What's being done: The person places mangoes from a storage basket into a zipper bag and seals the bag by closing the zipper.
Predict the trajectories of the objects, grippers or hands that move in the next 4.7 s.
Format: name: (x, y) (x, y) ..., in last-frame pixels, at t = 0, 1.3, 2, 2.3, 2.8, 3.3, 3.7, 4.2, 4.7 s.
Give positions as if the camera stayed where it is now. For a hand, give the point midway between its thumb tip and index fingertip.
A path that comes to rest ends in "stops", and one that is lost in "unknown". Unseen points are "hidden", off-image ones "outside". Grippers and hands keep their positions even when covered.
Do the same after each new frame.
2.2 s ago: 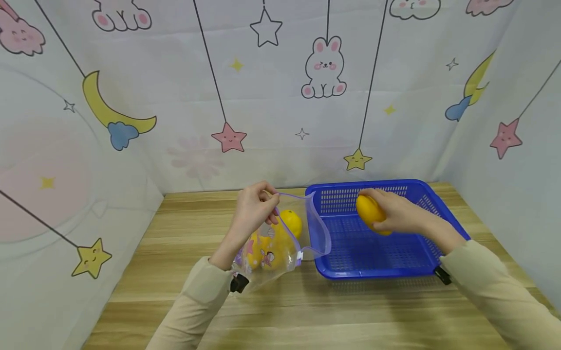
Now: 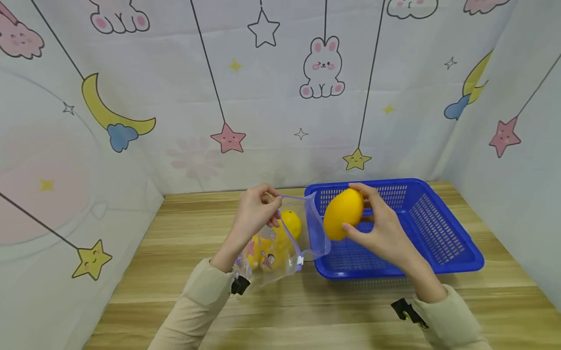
yellow mango: (344, 214) (304, 234) (302, 249) stops
right hand: (340, 207) (301, 231) (311, 221) (319, 209) (318, 201) (312, 204) (310, 205) stops

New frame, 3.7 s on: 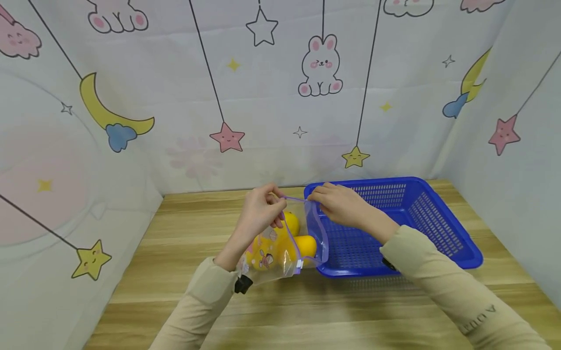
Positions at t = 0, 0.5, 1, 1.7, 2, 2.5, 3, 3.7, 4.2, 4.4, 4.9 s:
yellow mango: (302, 247) (302, 247) (302, 247) (302, 247) (302, 247) (302, 247) (302, 247) (302, 247) (285, 257) (283, 255) (276, 250)
clear zipper bag with purple zip: (283, 241) (282, 242) (281, 244) (280, 249) (277, 249) (276, 247) (274, 246) (275, 243) (274, 240) (273, 238) (272, 234)
left hand: (281, 201) (281, 201) (282, 204) (277, 219) (276, 234) (286, 266) (283, 281) (276, 274) (272, 267) (268, 262) (256, 253)

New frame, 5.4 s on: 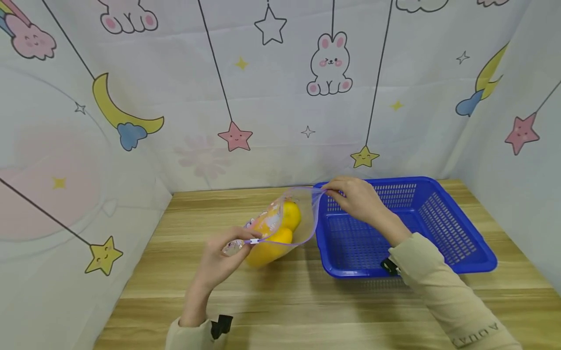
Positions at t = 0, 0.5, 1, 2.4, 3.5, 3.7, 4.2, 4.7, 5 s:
yellow mango: (275, 244) (268, 238) (261, 233) hidden hidden hidden hidden hidden hidden
clear zipper bag with purple zip: (277, 228) (273, 223) (270, 219) (260, 225) (263, 229) stops
left hand: (250, 243) (239, 230) (227, 221) (201, 212) (206, 210) stops
right hand: (319, 191) (319, 189) (318, 190) (319, 206) (320, 205) (317, 205) (300, 204) (278, 204) (267, 204)

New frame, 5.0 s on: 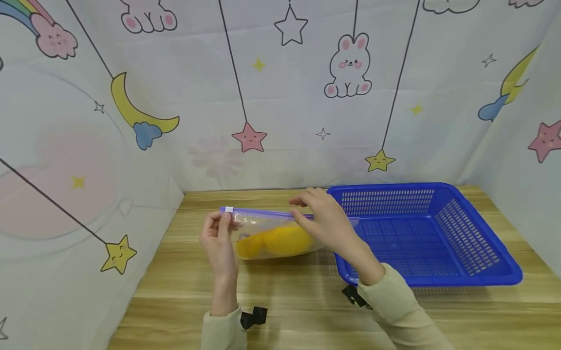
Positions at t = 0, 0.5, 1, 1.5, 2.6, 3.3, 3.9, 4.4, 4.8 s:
right hand: (285, 208) (263, 212) (243, 210) (232, 212) (225, 209) (227, 210) (229, 210) (232, 211) (235, 211)

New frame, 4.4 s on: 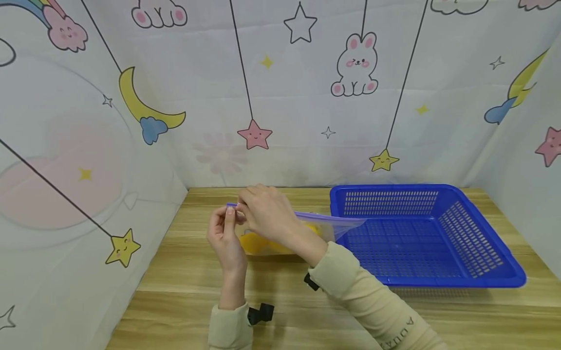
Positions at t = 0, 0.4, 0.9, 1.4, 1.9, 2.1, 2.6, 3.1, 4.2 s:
right hand: (237, 207) (240, 207) (242, 208) (245, 207) (248, 208) (249, 208) (252, 209) (255, 209) (260, 210)

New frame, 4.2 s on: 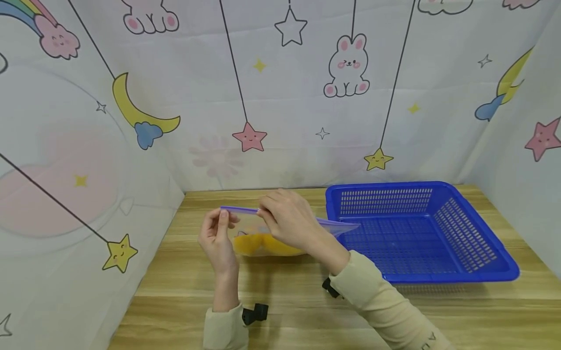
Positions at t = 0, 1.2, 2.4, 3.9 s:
right hand: (256, 212) (266, 214) (275, 216) (287, 217)

